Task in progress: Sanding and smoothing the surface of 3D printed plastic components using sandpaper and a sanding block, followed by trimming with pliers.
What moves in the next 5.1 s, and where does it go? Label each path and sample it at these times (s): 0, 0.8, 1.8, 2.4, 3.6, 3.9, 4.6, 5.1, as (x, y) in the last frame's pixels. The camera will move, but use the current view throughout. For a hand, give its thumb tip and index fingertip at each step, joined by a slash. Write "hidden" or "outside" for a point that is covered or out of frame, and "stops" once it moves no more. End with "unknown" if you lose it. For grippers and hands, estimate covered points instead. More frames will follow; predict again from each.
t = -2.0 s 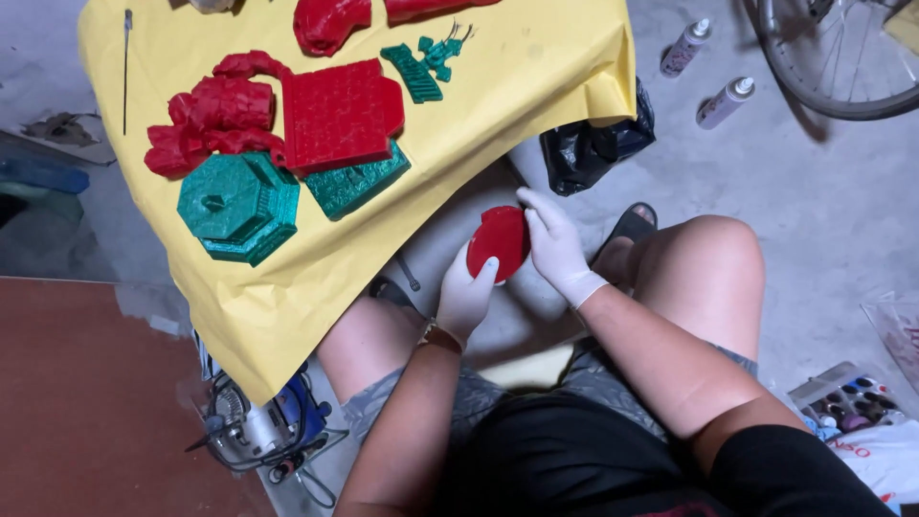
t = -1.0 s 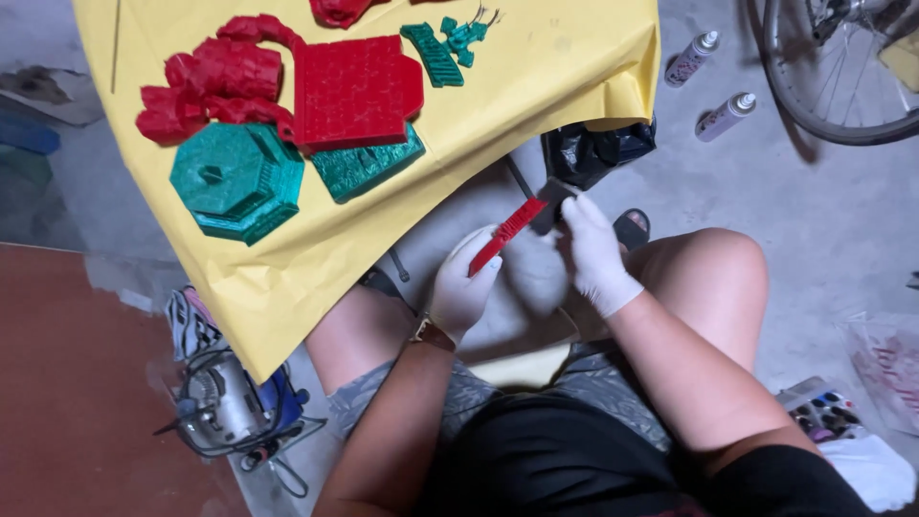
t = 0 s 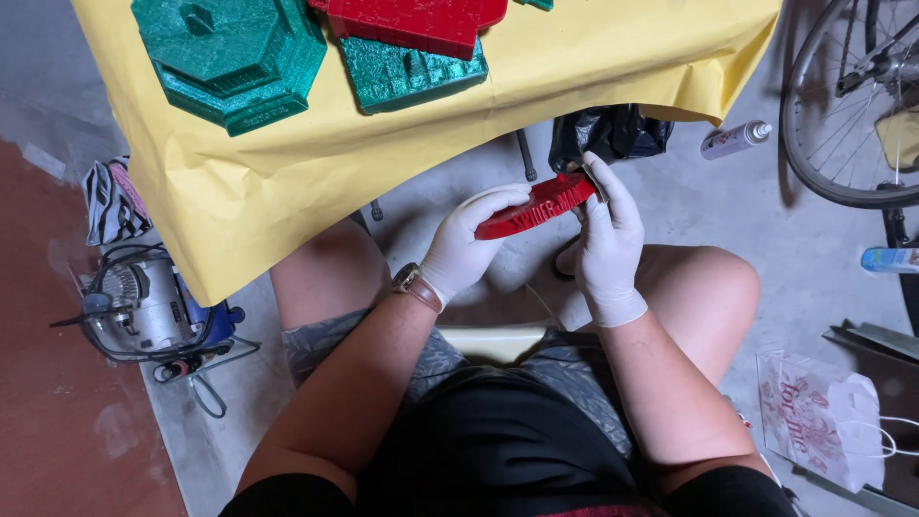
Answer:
red oval 3D-printed Spider-Man base: (537, 205) (527, 191) (532, 180) (529, 179) (530, 179) (527, 179) (493, 169) (521, 187)
dark piece of sandpaper: (589, 184) (588, 164) (603, 166) (601, 166) (603, 169) (600, 167) (546, 206) (588, 189)
left hand: (520, 220)/(523, 197) (498, 202)/(487, 152) (505, 192)/(502, 149) (508, 193)/(502, 146) (497, 190)/(495, 145) (499, 188)/(493, 146) (465, 182)/(447, 157) (488, 194)/(499, 179)
right hand: (590, 191)/(594, 159) (576, 186)/(586, 157) (592, 177)/(602, 155) (586, 175)/(591, 162) (586, 178)/(593, 160) (583, 175)/(589, 162) (544, 209)/(545, 203) (580, 170)/(584, 175)

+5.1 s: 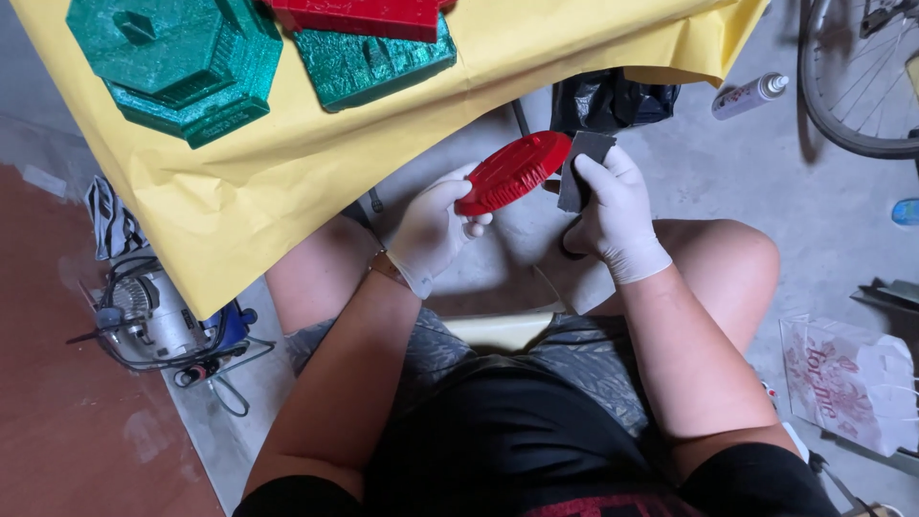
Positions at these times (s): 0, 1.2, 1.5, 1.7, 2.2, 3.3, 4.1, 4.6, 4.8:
red oval 3D-printed Spider-Man base: (513, 172) (501, 169) (501, 170) (502, 173) (492, 155) (483, 166) stops
dark piece of sandpaper: (582, 169) (570, 170) (577, 168) (588, 160) (542, 184) (535, 180) (509, 201) (520, 188) (510, 204)
left hand: (477, 183)/(489, 165) (464, 172)/(477, 167) (462, 170)/(471, 163) (464, 172)/(466, 160) (469, 169)/(449, 131) (459, 175)/(443, 152) stops
right hand: (572, 150)/(576, 154) (562, 157)/(566, 156) (570, 160)/(571, 159) (593, 150)/(591, 141) (565, 187)/(531, 168) (547, 191)/(518, 176) (526, 217)/(492, 196) (537, 199)/(505, 188) (527, 217)/(494, 199)

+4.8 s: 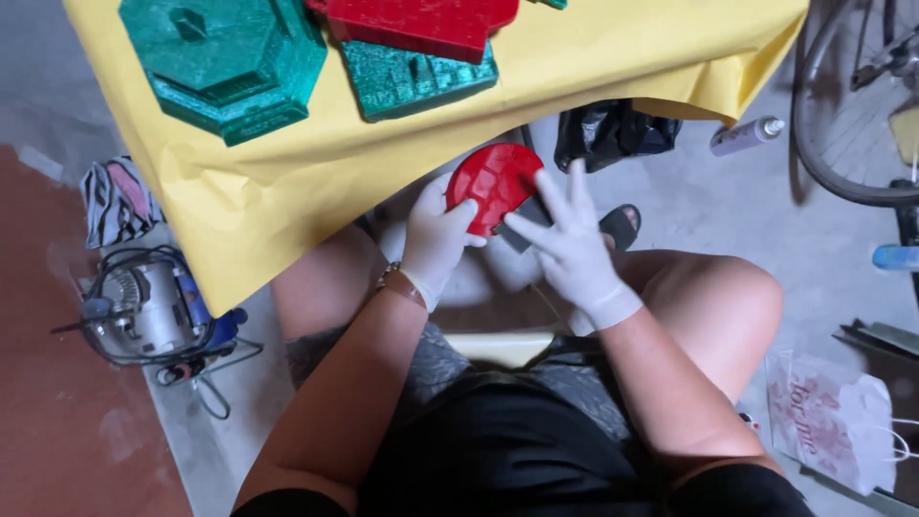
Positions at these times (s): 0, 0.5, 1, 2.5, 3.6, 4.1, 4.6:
red oval 3D-printed Spider-Man base: (495, 188) (497, 180) (498, 188) (500, 189) (539, 230) (540, 238) (542, 217)
dark piece of sandpaper: (523, 225) (598, 184) (551, 211) (545, 211) (581, 173) (566, 178) (612, 201)
left hand: (475, 196)/(459, 173) (469, 190)/(451, 165) (476, 197)/(461, 165) (475, 200)/(457, 164) (563, 268)/(521, 204) (532, 263)/(535, 220) (525, 245)/(535, 194)
right hand: (537, 239)/(509, 220) (596, 194)/(587, 171) (557, 226)/(531, 206) (553, 223)/(531, 200) (587, 177)/(581, 161) (574, 179)/(566, 165) (618, 196)/(616, 183)

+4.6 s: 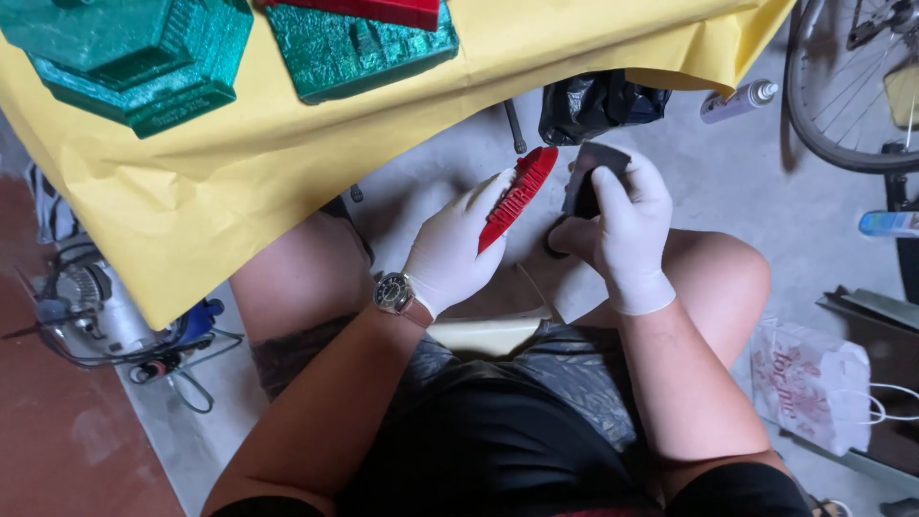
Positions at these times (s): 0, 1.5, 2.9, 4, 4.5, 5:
red oval 3D-printed Spider-Man base: (517, 198) (509, 205) (497, 195) (503, 181) stops
dark piece of sandpaper: (592, 178) (574, 189) (550, 210) (566, 202) stops
left hand: (499, 229)/(509, 173) (506, 232)/(505, 185) (515, 211)/(495, 135) (529, 241)/(496, 127) stops
right hand: (598, 173)/(596, 159) (573, 183)/(581, 174) (551, 184)/(553, 176) (552, 211)/(571, 147) (545, 218)/(560, 186) (546, 214)/(561, 177)

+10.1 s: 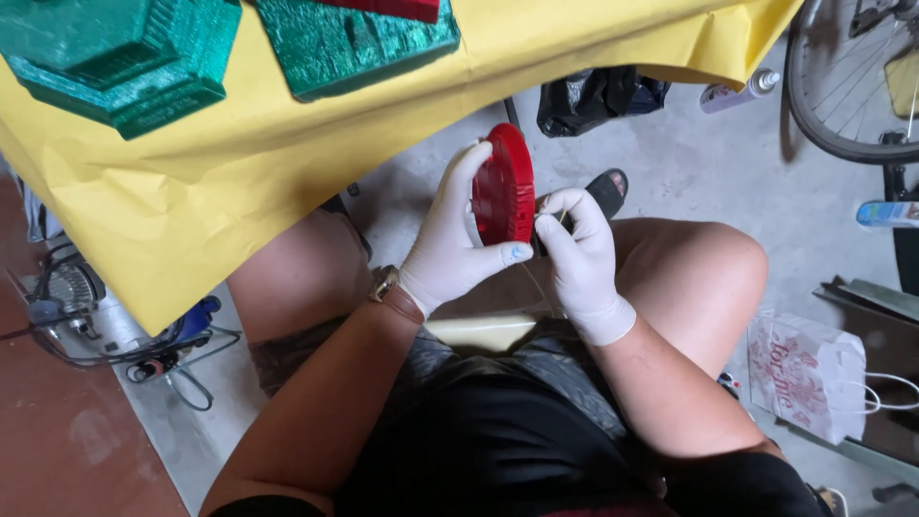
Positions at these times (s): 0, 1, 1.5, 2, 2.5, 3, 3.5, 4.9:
dark piece of sandpaper: (556, 223) (553, 222) (554, 220) (553, 225) (553, 222) (553, 219) (554, 220) (568, 207)
left hand: (533, 247)/(489, 141) (529, 247)/(489, 142) (533, 251)/(492, 143) (538, 249)/(489, 139) (530, 248)/(491, 142) (531, 246)/(485, 137) (533, 251)/(490, 142) (537, 264)/(506, 155)

